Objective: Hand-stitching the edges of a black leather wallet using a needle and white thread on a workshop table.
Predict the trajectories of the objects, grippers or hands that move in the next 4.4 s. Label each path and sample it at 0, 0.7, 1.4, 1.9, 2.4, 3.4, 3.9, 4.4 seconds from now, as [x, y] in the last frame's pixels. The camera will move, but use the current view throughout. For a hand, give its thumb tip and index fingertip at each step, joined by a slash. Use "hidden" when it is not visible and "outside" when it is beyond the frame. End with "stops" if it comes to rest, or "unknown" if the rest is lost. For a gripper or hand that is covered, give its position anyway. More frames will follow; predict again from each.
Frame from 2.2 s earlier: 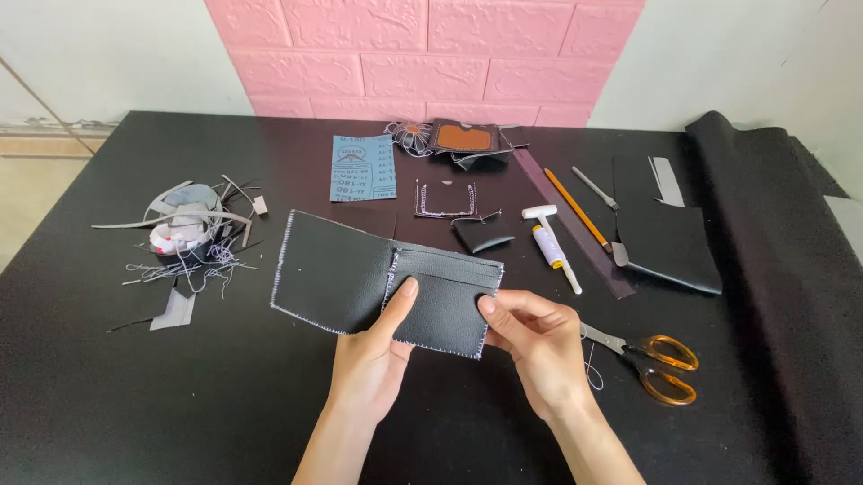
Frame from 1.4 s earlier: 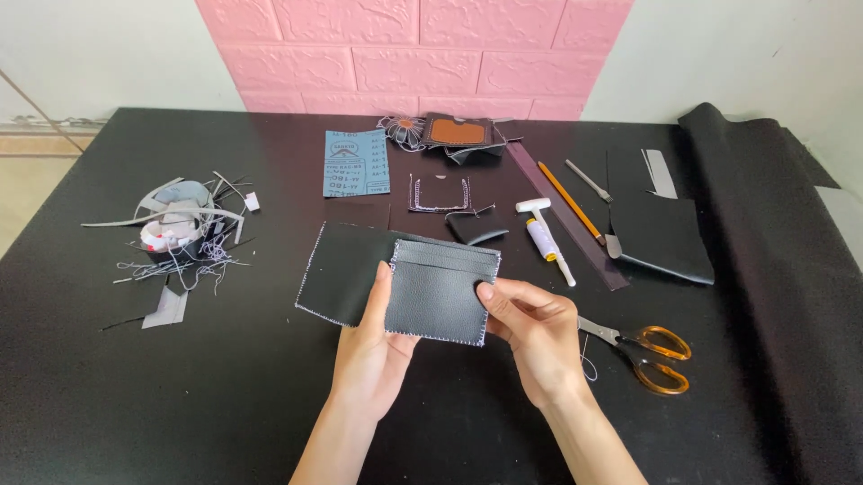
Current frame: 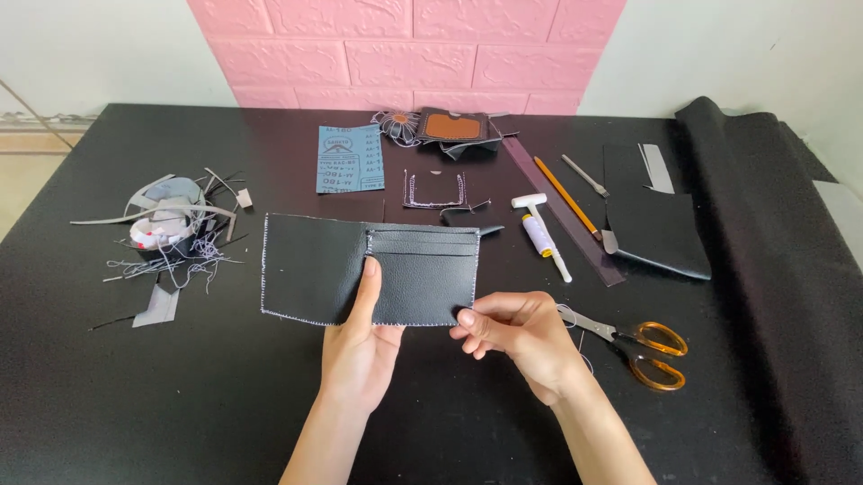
black leather wallet with white stitching: [368, 271] [370, 278] [400, 291] [375, 264] [369, 251] [383, 262] [410, 272] [378, 263]
left hand: [374, 266]/[379, 255] [360, 266]/[364, 240] [376, 268]/[400, 257] [376, 264]/[394, 242] [383, 258]/[389, 245] [401, 279]/[403, 293] [425, 292]/[438, 291] [392, 277]/[395, 274]
right hand: [460, 318]/[456, 328] [451, 321]/[449, 320] [444, 313]/[433, 309] [435, 325]/[426, 325] [457, 299]/[442, 276] [425, 338]/[439, 310] [417, 360]/[407, 334] [432, 331]/[445, 293]

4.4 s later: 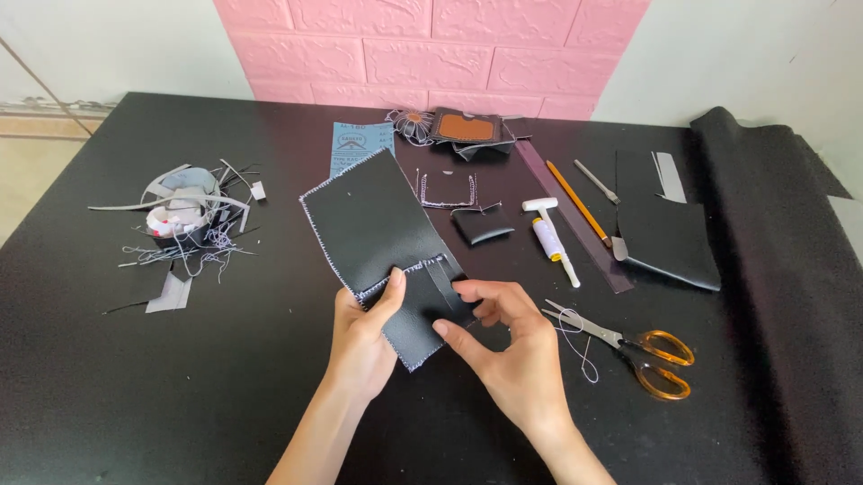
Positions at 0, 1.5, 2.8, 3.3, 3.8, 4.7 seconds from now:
black leather wallet with white stitching: [388, 260] [374, 262] [396, 261] [392, 260] [387, 262] [405, 267]
left hand: [402, 274]/[405, 271] [359, 263]/[388, 235] [400, 274]/[387, 244] [394, 274]/[384, 254] [393, 274]/[384, 245] [412, 278]/[405, 251]
right hand: [440, 329]/[454, 293] [448, 324]/[473, 269] [512, 279]/[502, 269] [502, 282]/[493, 279] [496, 283]/[491, 269] [514, 273]/[506, 271]

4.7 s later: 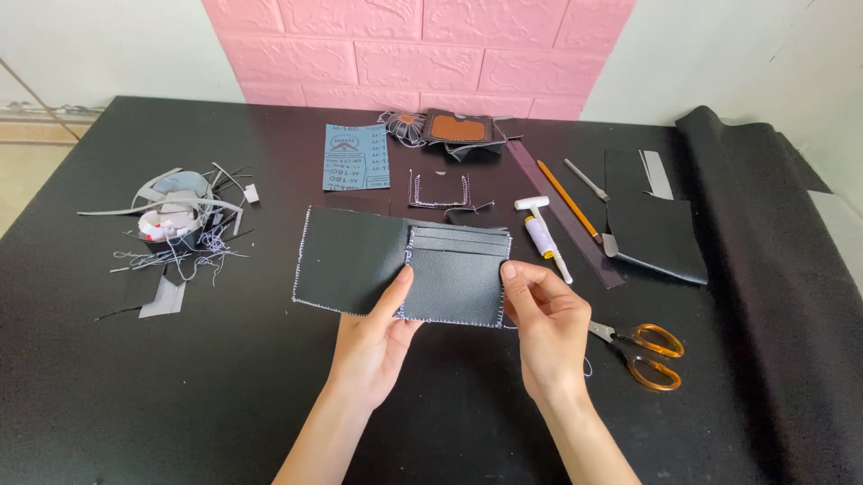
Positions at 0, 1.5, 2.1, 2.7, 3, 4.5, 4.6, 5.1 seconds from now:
black leather wallet with white stitching: [402, 267] [391, 269] [384, 272] [386, 271] [390, 272] [378, 317] [380, 320] [421, 306]
left hand: [409, 277]/[402, 251] [397, 267]/[388, 251] [390, 265]/[374, 246] [393, 266]/[380, 253] [394, 267]/[383, 251] [350, 300]/[366, 290] [364, 277]/[366, 275] [379, 324]/[408, 283]
right hand: [509, 271]/[501, 269] [486, 285]/[480, 274] [477, 288]/[470, 280] [479, 287]/[478, 279] [484, 290]/[489, 281] [464, 307]/[467, 298] [461, 309]/[462, 298] [478, 298]/[481, 290]

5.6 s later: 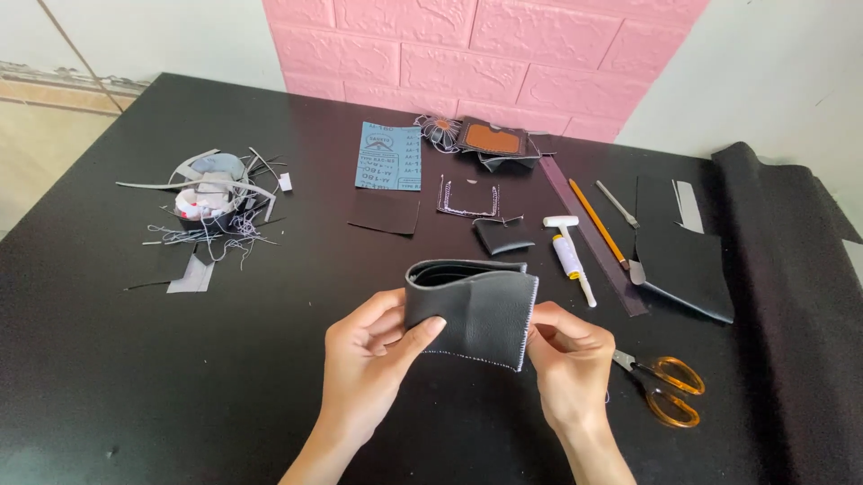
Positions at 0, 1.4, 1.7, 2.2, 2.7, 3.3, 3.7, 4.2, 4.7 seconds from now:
black leather wallet with white stitching: [469, 314] [455, 301] [464, 303] [457, 316] [456, 306] [439, 298] [430, 295] [424, 297] [443, 278]
left hand: [437, 324]/[433, 296] [417, 306]/[421, 298] [429, 320]/[433, 290] [429, 330]/[435, 294] [433, 310]/[433, 288] [427, 298]/[438, 281] [432, 295]/[431, 283] [425, 295]/[417, 277] [458, 310]/[447, 288]
right hand: [520, 325]/[509, 320] [486, 329]/[496, 286] [504, 316]/[509, 308] [494, 323]/[499, 323] [489, 314]/[496, 314] [485, 298]/[479, 293] [471, 303]/[469, 298] [460, 312]/[465, 323] [473, 302]/[475, 316]

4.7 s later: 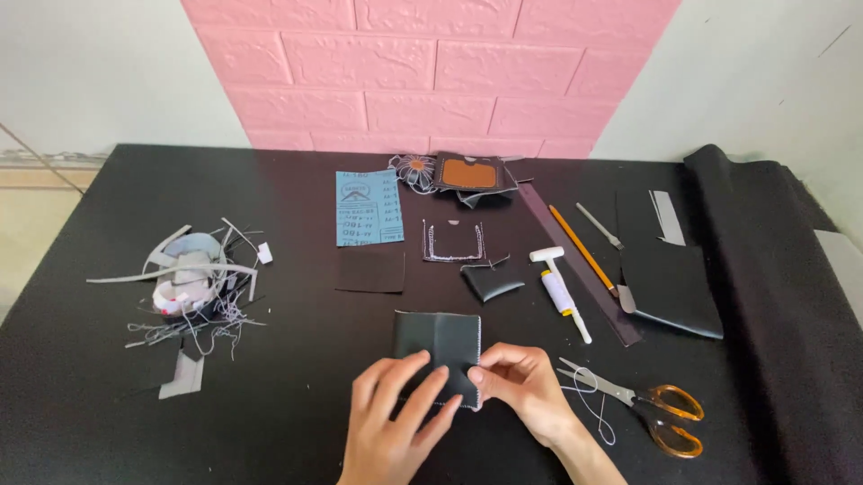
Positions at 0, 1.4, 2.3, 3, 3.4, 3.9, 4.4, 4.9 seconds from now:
black leather wallet with white stitching: [437, 354] [446, 346] [459, 360] [459, 371] [460, 402] [455, 421] [445, 422] [450, 429]
left hand: [455, 391]/[442, 373] [464, 373]/[447, 350] [465, 376]/[462, 352] [418, 383]/[423, 369] [393, 437]/[351, 319] [469, 412]/[438, 408] [453, 419]/[438, 407] [461, 397]/[460, 404]
right hand: [469, 373]/[472, 384] [464, 387]/[460, 362] [466, 400]/[467, 366] [510, 367]/[497, 355] [544, 396]/[533, 374] [550, 402]/[540, 383] [531, 416]/[521, 390] [534, 400]/[525, 386]

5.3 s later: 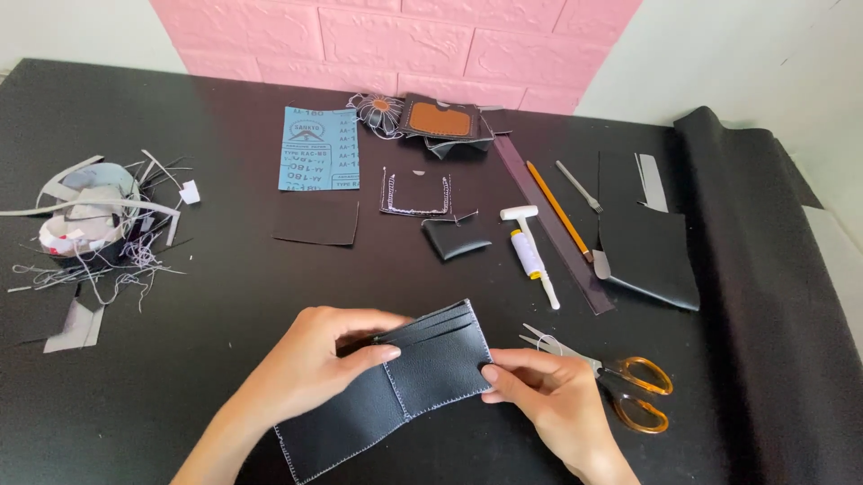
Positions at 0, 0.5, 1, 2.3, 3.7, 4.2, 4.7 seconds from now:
black leather wallet with white stitching: [391, 388] [398, 377] [408, 416] [429, 405] [431, 411] [429, 426] [430, 424]
left hand: [396, 352]/[417, 326] [430, 349]/[425, 328] [445, 361]/[423, 364] [436, 340]/[430, 355] [434, 342]/[400, 339] [458, 372]/[469, 365] [459, 370]/[467, 361]
right hand: [490, 375]/[486, 350] [485, 379]/[481, 355] [478, 379]/[466, 349] [496, 368]/[494, 337] [503, 367]/[490, 357] [492, 377]/[482, 361] [493, 376]/[481, 359]

